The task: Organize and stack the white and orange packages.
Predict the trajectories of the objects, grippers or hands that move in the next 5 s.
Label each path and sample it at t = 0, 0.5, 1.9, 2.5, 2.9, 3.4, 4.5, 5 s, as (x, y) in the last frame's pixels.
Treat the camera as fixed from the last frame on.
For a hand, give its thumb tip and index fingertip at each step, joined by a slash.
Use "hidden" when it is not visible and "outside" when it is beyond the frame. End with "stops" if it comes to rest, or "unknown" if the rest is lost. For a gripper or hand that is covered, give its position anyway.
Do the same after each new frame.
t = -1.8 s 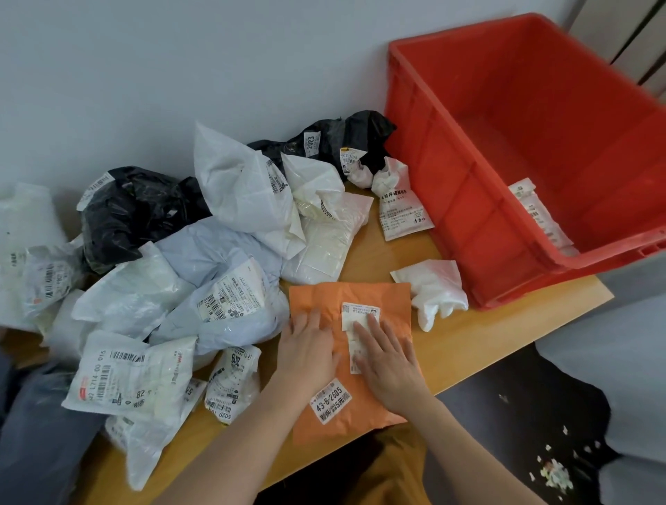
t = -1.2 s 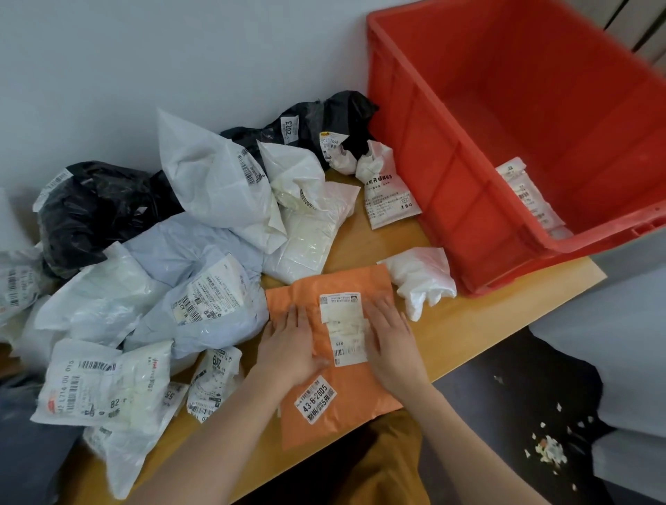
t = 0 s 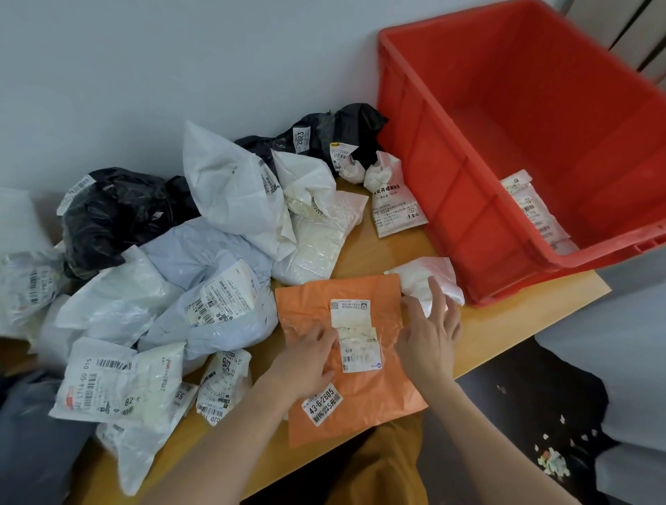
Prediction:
small white mailer with yellow-marked label: (429, 279) (428, 278) (313, 255) (330, 257) (333, 275) (351, 282) (345, 289) (357, 296)
left hand: (337, 367)/(340, 337) (332, 335)/(337, 331) (308, 264)/(309, 257) (308, 277)/(304, 283) (326, 312)/(312, 285) (320, 302)/(312, 298) (286, 302)/(293, 300) (295, 266)/(302, 282)
right hand: (414, 334)/(403, 304) (433, 318)/(422, 294) (360, 267)/(340, 267) (355, 261)/(353, 250) (364, 261)/(376, 248) (388, 258)/(385, 282) (391, 254)/(397, 286) (418, 268)/(410, 292)

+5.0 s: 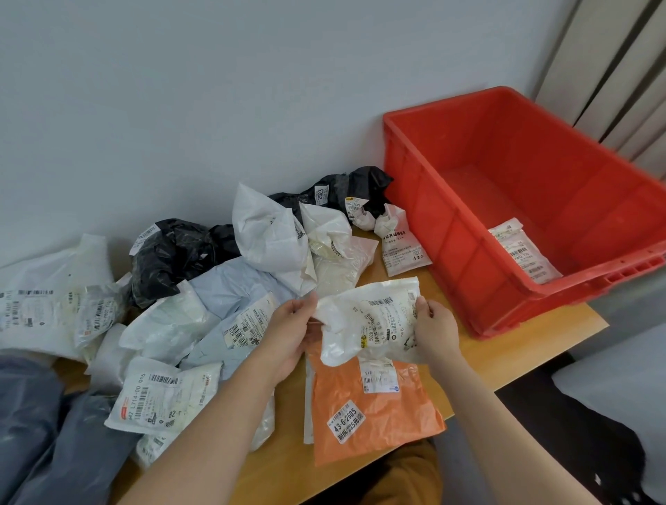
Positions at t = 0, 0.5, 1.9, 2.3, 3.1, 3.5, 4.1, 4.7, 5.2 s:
small white mailer with yellow-marked label: (369, 321) (356, 341) (352, 330) (357, 341) (360, 372) (354, 371) (353, 367) (353, 365) (359, 368)
left hand: (318, 294)/(323, 308) (336, 328)/(334, 313) (301, 294)/(308, 298) (347, 326)/(342, 328) (330, 375)/(339, 371) (355, 413)/(358, 362) (349, 392)/(350, 365) (340, 380)/(349, 348) (345, 378)/(339, 328)
right hand: (422, 298)/(415, 318) (387, 278)/(386, 267) (395, 324)/(387, 341) (400, 337)/(390, 354) (375, 393)/(357, 377) (377, 401)/(361, 392) (377, 393)/(360, 393) (370, 372)/(355, 346) (382, 345)/(379, 319)

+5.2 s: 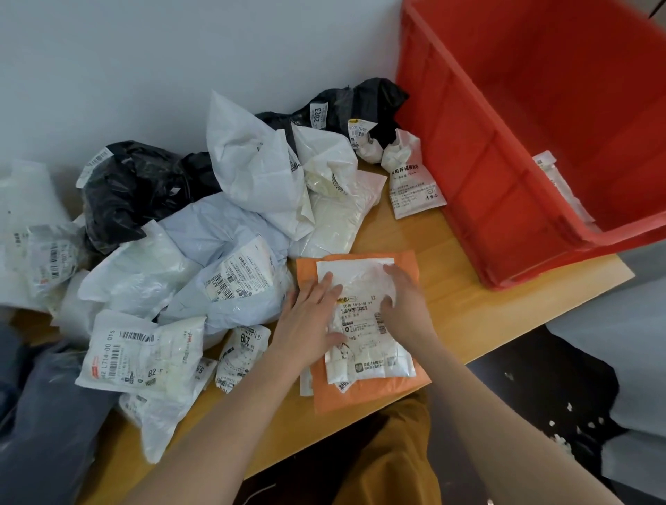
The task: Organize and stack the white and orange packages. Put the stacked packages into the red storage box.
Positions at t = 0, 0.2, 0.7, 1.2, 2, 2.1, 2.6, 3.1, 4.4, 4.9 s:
orange mailer bag: (369, 389) (369, 389) (369, 389) (369, 389) (329, 339) (336, 339) (313, 295) (302, 301) (348, 118) (518, 16)
small white mailer with yellow-marked label: (362, 321) (356, 314) (364, 320) (365, 325) (388, 331) (397, 331) (378, 314) (363, 328) (464, 121) (662, 22)
left hand: (347, 332)/(341, 278) (353, 349)/(353, 308) (349, 356)/(359, 338) (352, 370)/(353, 365) (319, 321)/(323, 327) (315, 319)/(323, 324) (348, 317)/(344, 306) (327, 329)/(327, 332) (400, 145)/(388, 150) (559, 60)/(501, 72)
right hand: (389, 297)/(385, 267) (365, 329)/(364, 317) (381, 345)/(361, 336) (370, 370)/(377, 366) (427, 315)/(421, 336) (432, 316)/(431, 338) (420, 302)/(411, 307) (402, 309)/(399, 333) (536, 151)/(496, 158) (630, 95)/(622, 78)

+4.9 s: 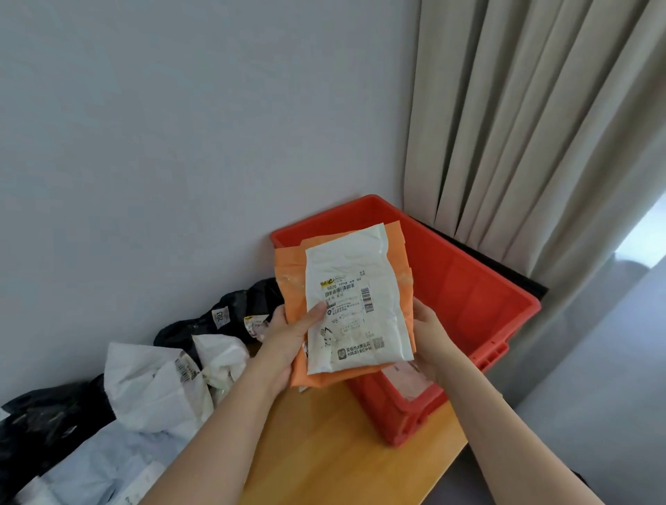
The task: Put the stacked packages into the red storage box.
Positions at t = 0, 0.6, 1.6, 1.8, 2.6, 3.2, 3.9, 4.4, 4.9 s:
orange mailer bag: (293, 292) (311, 247) (352, 313) stops
small white mailer with yellow-marked label: (354, 300) (354, 262) (335, 287) stops
small white mailer with red logo: hidden (416, 271) (402, 272) (379, 288) (364, 276) (377, 272) stops
small plain white mailer: hidden (403, 309) (396, 302) (360, 300) (342, 290) (355, 279) stops
left hand: (328, 307)/(312, 303) (342, 267)/(338, 260) (330, 274)/(323, 265) (315, 279)/(317, 275) (316, 276)/(322, 275) stops
right hand: (386, 309)/(382, 296) (417, 286)/(419, 278) (414, 279)/(422, 266) (389, 287)/(397, 278) (378, 279)/(381, 267) (343, 325)/(334, 308) (356, 304)/(354, 288) (360, 332)/(340, 316) (364, 324)/(353, 310)

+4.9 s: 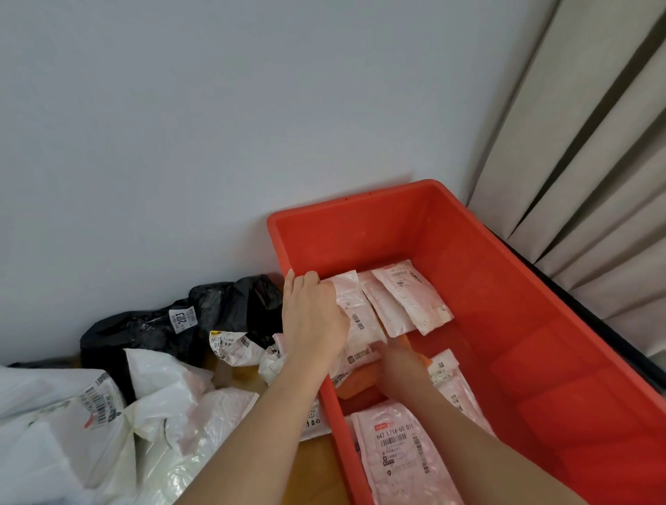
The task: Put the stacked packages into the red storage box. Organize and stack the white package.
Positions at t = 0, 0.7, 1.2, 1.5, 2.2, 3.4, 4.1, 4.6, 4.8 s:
large white mailer bag: (62, 435) (62, 435) (62, 435) (62, 435) (62, 435) (42, 444) outside outside outside
left hand: (328, 301)/(333, 300) (325, 292)/(334, 293) (267, 325)/(290, 316) (203, 358)/(229, 351) outside outside outside outside outside
right hand: (379, 370)/(369, 343) (391, 357)/(384, 331) (376, 314)/(361, 298) (342, 310)/(321, 294) (158, 493)/(164, 462) (35, 472)/(28, 469) outside/(91, 466) outside (168, 500)/outside

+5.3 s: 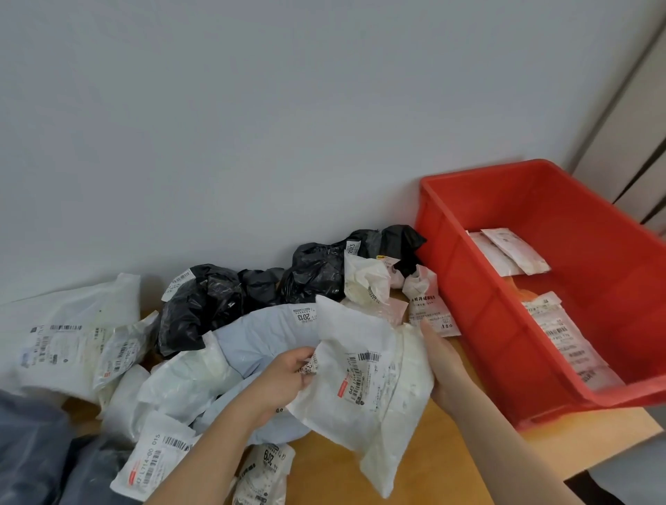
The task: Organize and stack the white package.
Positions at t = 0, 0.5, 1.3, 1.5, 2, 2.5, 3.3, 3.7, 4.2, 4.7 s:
large white mailer bag: (361, 385) (377, 399) (398, 423) (398, 433) (402, 428) (400, 433) (398, 433) (399, 441) stops
left hand: (312, 379)/(328, 358) (312, 384)/(321, 369) (369, 439)/(364, 426) (359, 459)/(347, 439) (386, 446)/(404, 409) (386, 432)/(401, 422) (378, 430)/(399, 407) (372, 442)/(391, 434) (371, 431)/(384, 430) (378, 426)/(395, 414)
right hand: (419, 318)/(410, 328) (461, 377)/(459, 373) (435, 397)/(444, 421) (442, 418)/(460, 408) (417, 431)/(403, 424) (434, 444)/(404, 429) (430, 437)/(409, 403) (447, 459)/(409, 435) (446, 453)/(424, 449) (446, 430)/(410, 427)

